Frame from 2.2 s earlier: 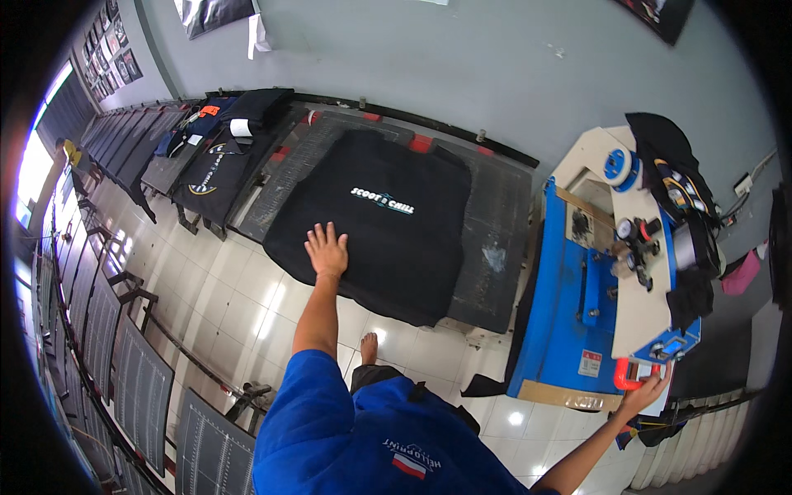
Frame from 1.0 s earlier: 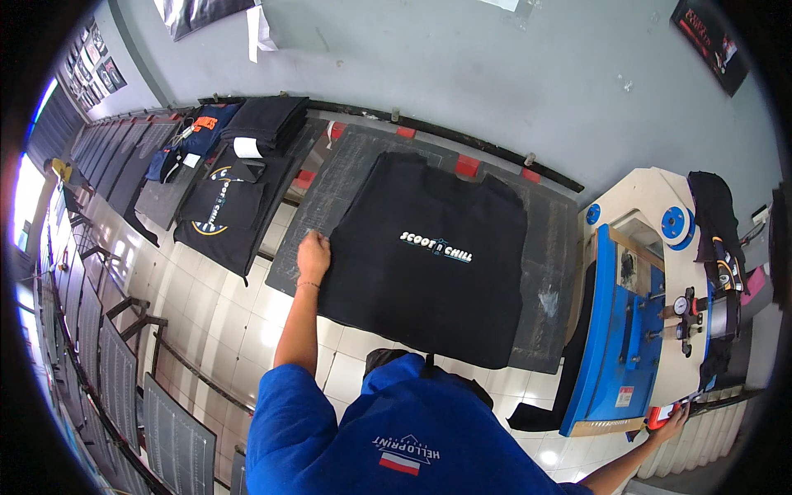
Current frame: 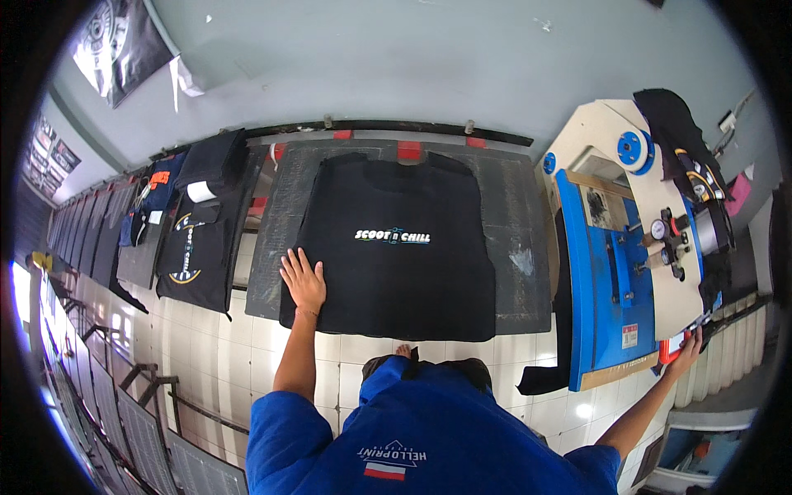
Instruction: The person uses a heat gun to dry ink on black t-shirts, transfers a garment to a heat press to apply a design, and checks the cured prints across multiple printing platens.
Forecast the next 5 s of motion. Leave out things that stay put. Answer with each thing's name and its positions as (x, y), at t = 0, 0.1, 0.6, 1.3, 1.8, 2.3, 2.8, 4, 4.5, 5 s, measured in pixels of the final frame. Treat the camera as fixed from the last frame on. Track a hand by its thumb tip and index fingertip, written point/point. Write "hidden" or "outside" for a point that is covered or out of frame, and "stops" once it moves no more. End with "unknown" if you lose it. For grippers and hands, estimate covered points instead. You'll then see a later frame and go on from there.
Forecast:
blue and cream heat press head with red handle: (643, 266) (646, 263) (644, 263) (667, 291) (679, 293) stops
left hand: (322, 264)/(302, 249) (348, 273)/(327, 256) (487, 334)/(482, 304) (478, 303)/(463, 284) (482, 303)/(467, 285) (482, 303)/(464, 284) (485, 313)/(460, 281) (484, 331)/(465, 283) unknown

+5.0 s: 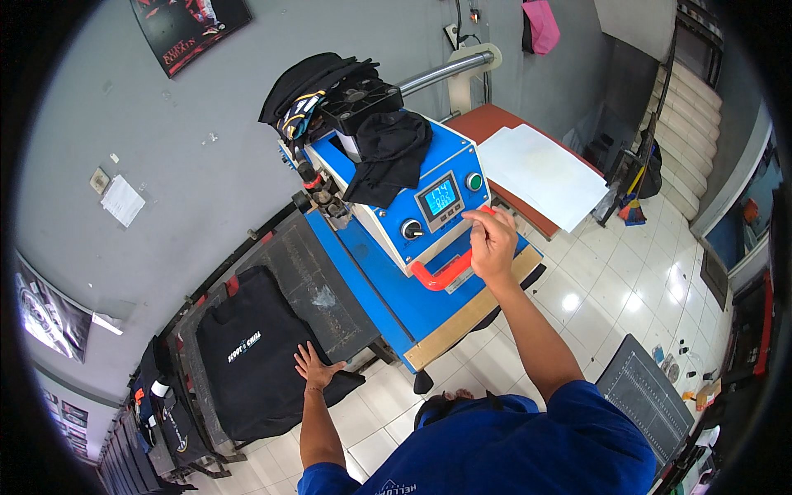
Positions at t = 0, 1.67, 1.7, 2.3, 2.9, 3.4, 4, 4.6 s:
blue and cream heat press head with red handle: (395, 205) (393, 209) (393, 208) (401, 210) (467, 155) (508, 121) (511, 113) (511, 113)
white cover sheet: hidden hidden hidden hidden (418, 258) (418, 258) (418, 258) (482, 274)
black printed t-shirt panel: (423, 381) (423, 381) (423, 381) (423, 381) (423, 381) (423, 381) (423, 381) (394, 290)
right hand: (477, 223)/(467, 217) (479, 226)/(468, 222) (479, 227)/(468, 223) (495, 230)/(483, 233) (549, 155)/(542, 155) (547, 161)/(558, 142) (498, 246)/(513, 231) (558, 297)/(558, 292)

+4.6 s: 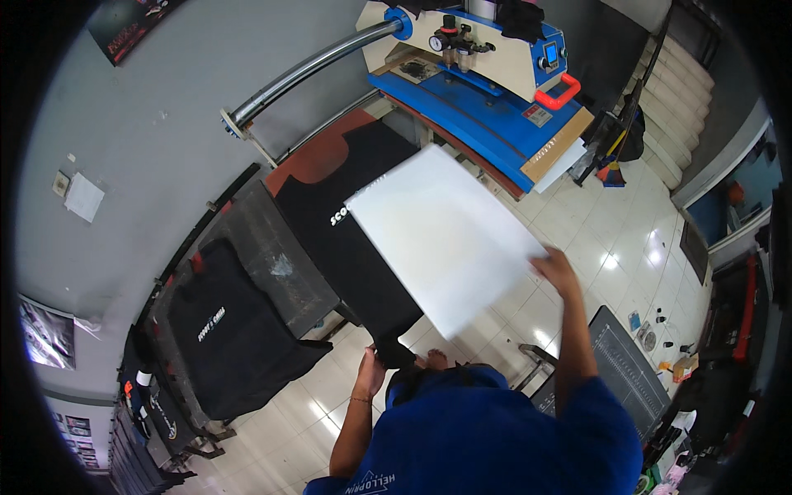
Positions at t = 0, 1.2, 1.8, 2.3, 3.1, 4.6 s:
white cover sheet: (445, 238) (601, 337) stops
black printed t-shirt panel: (353, 254) (384, 244) (190, 412) (104, 352) (230, 338) (234, 323)
left hand: (367, 346)/(386, 338) (355, 376)/(367, 376) (121, 423)/(117, 404) (79, 378)/(82, 369) (233, 431)/(238, 428) (195, 369)/(197, 367)
right hand: (531, 262)/(533, 257) (511, 222)/(492, 229) (344, 124)/(335, 119) (117, 209)/(123, 207) (321, 345)/(322, 342) (241, 272)/(252, 257)

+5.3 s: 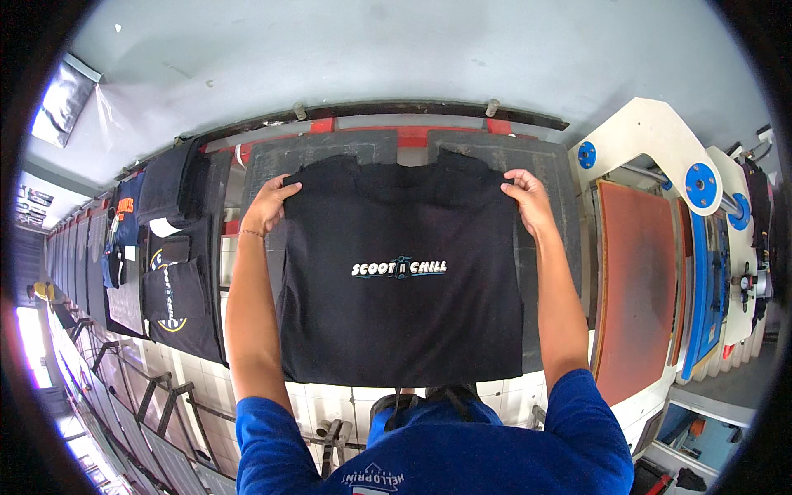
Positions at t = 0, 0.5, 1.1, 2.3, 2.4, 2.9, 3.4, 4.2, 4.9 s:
black printed t-shirt panel: (401, 272) (400, 273) (400, 272) (396, 423) (396, 458) (376, 174) (391, 235) (382, 232) (382, 232)
stack of black printed t-shirt panels: (371, 171) (371, 171) (397, 302) (392, 487) outside (371, 220) (393, 255) (381, 248) (381, 248)
left hand: (299, 184)/(302, 182) (274, 197)/(265, 195) (290, 313)/(282, 308) (184, 435)/(186, 415) (172, 456)/(174, 440) (95, 224)/(126, 214) (277, 304)/(278, 309) (280, 322)/(275, 319) (198, 413)/(202, 409)
right hand: (502, 189)/(505, 172) (512, 197)/(520, 188) (514, 311)/(522, 305) (641, 398)/(638, 367) (667, 416)/(661, 391) (713, 209)/(690, 192) (526, 296)/(526, 290) (522, 308)/(532, 310) (201, 379)/(202, 368)

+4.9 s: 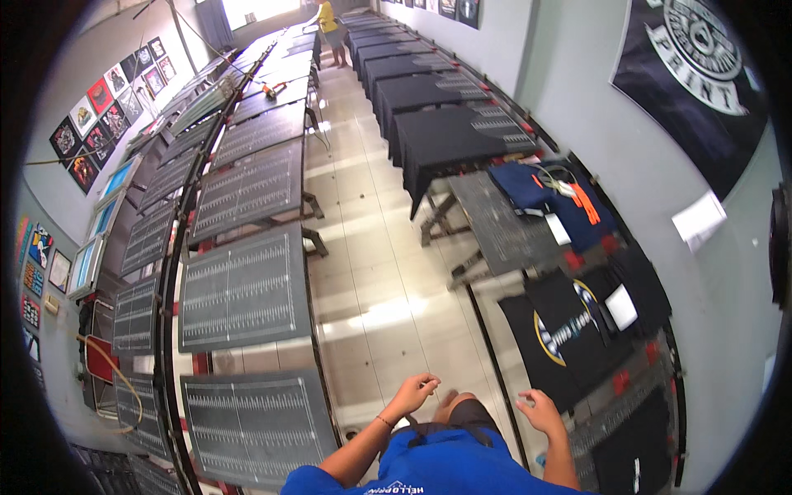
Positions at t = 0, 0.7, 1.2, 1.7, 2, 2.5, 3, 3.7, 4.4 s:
orange heat gun: (271, 90) (271, 90) (271, 90) (260, 101) (263, 103) (300, 45) (311, 30) (323, 16) (314, 13)
left hand: (436, 383)/(438, 383) (311, 170)/(315, 171) (297, 79)/(293, 85) (270, 94)/(271, 103) (268, 100)/(273, 102) (305, 44)/(308, 47) (306, 29)/(309, 32) (310, 8)/(312, 12) (298, 11)/(299, 12)
right hand: (519, 403)/(524, 395) (334, 136)/(335, 137) (370, 104)/(373, 108) (342, 58)/(342, 60) (334, 58)/(334, 62) (314, 40)/(311, 47) (311, 34)/(310, 36) (327, 20)/(328, 21) (317, 15)/(317, 17)

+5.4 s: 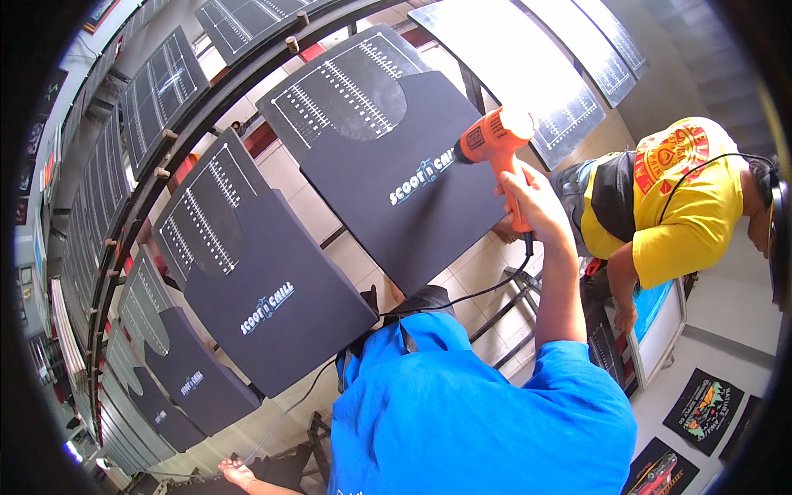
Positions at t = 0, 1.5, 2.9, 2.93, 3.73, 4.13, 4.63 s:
orange heat gun: (497, 136) (495, 136) (472, 150) (472, 152) (450, 143) (449, 153) (448, 170)
right hand: (504, 175)/(499, 170) (500, 177)/(500, 181) (484, 193)/(487, 202) (484, 194)/(487, 202) (462, 187)/(467, 194) (461, 202)/(465, 207) (458, 218)/(461, 219)

